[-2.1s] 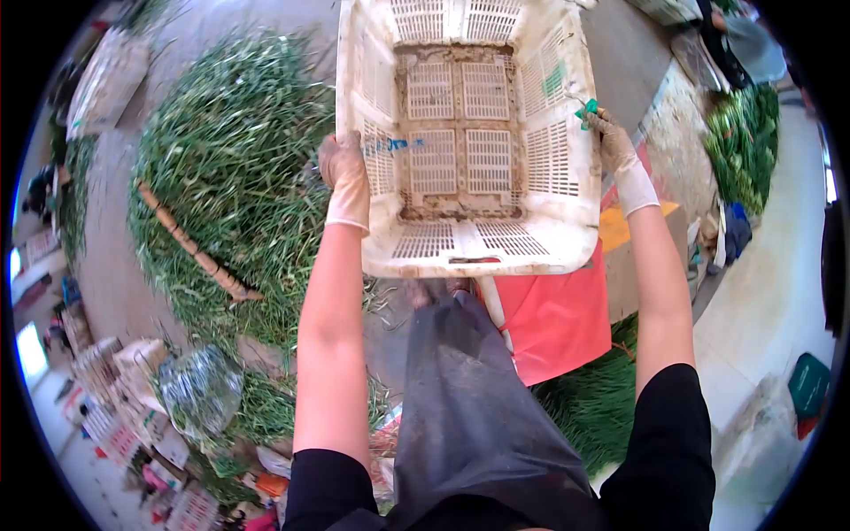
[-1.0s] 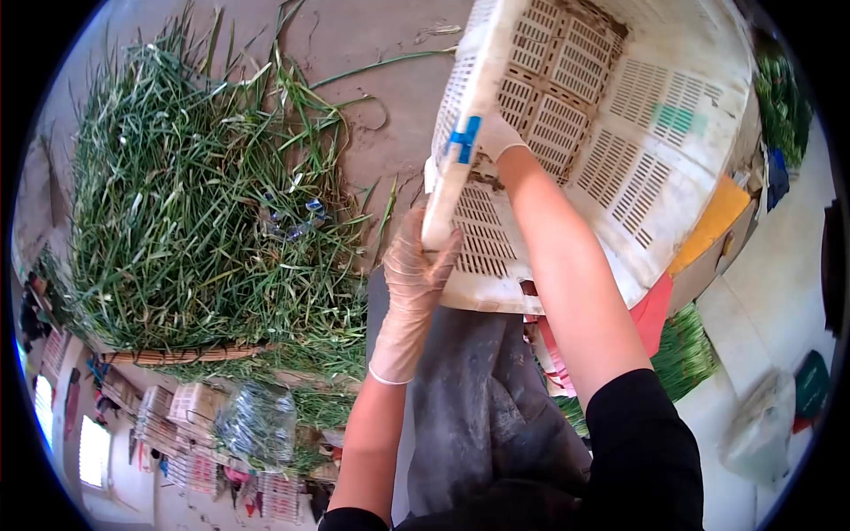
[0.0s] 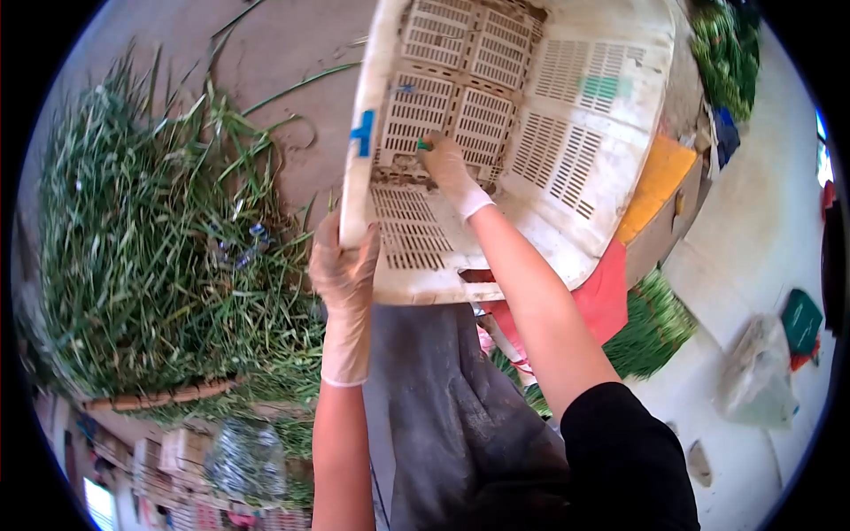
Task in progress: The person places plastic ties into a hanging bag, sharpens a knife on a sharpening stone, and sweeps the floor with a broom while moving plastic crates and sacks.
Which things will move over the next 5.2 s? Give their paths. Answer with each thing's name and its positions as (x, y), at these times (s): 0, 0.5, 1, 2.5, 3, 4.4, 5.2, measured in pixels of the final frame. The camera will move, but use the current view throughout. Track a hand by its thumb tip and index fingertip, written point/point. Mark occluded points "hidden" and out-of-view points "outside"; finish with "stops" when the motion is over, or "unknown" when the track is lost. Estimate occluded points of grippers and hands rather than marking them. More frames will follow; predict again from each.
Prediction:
white plastic crate: (498, 139) (465, 172) (485, 170) (488, 26) (488, 26) (488, 26) hidden
green and clear plastic tape scraps: (424, 145) (403, 88) (485, 94) (479, 387) (308, 459) (241, 373) (264, 391)
straw broom with black bindings: (162, 396) (162, 396) (162, 396) (162, 396) (162, 396) (161, 411) (186, 435)
left hand: (372, 228)/(348, 213) (371, 232)/(343, 212) (369, 231)/(345, 213) outside outside outside (403, 500)/(403, 492)
right hand: (420, 146)/(425, 140) (416, 91)/(415, 87) (498, 78)/(498, 71) outside outside (192, 465)/(188, 459) (144, 496)/(141, 484)

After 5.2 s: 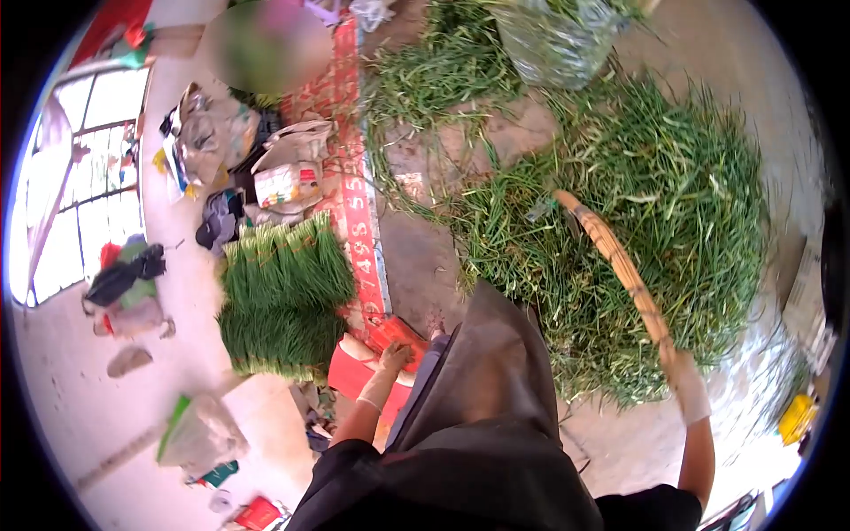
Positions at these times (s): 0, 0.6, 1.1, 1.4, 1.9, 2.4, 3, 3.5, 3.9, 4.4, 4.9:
straw broom with black bindings: (624, 272) (470, 253) (333, 193) (313, 169) (361, 127) (311, 88) (290, 115) (322, 102) (309, 92) (323, 97) (322, 88)
beige woven sack with green stripes: (299, 143) (299, 143) (299, 143) (299, 143) (299, 143) (294, 137) (258, 210) (261, 175) (265, 149) (296, 186) (263, 145)
left hand: (408, 345)/(410, 341) (373, 333)/(375, 328) (305, 283)/(310, 280) (299, 310)/(302, 308) (272, 207)/(266, 201) (280, 145)/(282, 146) (201, 236)/(201, 235) (230, 187)/(225, 177) (294, 121)/(290, 110) (300, 146)/(301, 147) (249, 120)/(247, 126)
right hand: (664, 365)/(672, 347) (450, 288)/(457, 279) (300, 197)/(310, 196) (280, 163)/(281, 166) (317, 132)/(330, 130) (277, 95)/(288, 79) (268, 105)/(269, 111) (285, 108)/(301, 99) (279, 87)/(286, 89) (300, 90)/(306, 94) (290, 87)/(300, 87)

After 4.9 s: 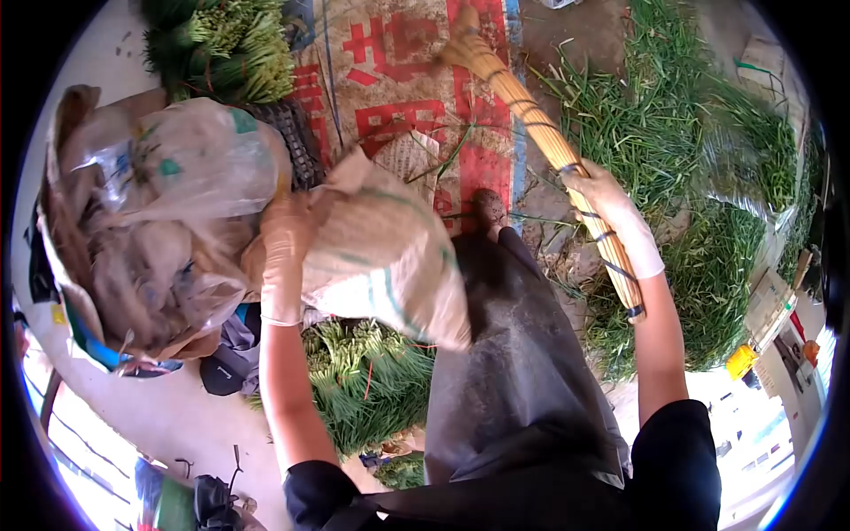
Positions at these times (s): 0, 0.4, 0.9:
beige woven sack with green stripes: (382, 259) (323, 293) (361, 288)
left hand: (327, 197)/(308, 203) (355, 222)/(345, 188) (370, 213)/(362, 211)
right hand: (562, 176)/(565, 172) (581, 198)/(582, 196) (562, 201)/(565, 199)

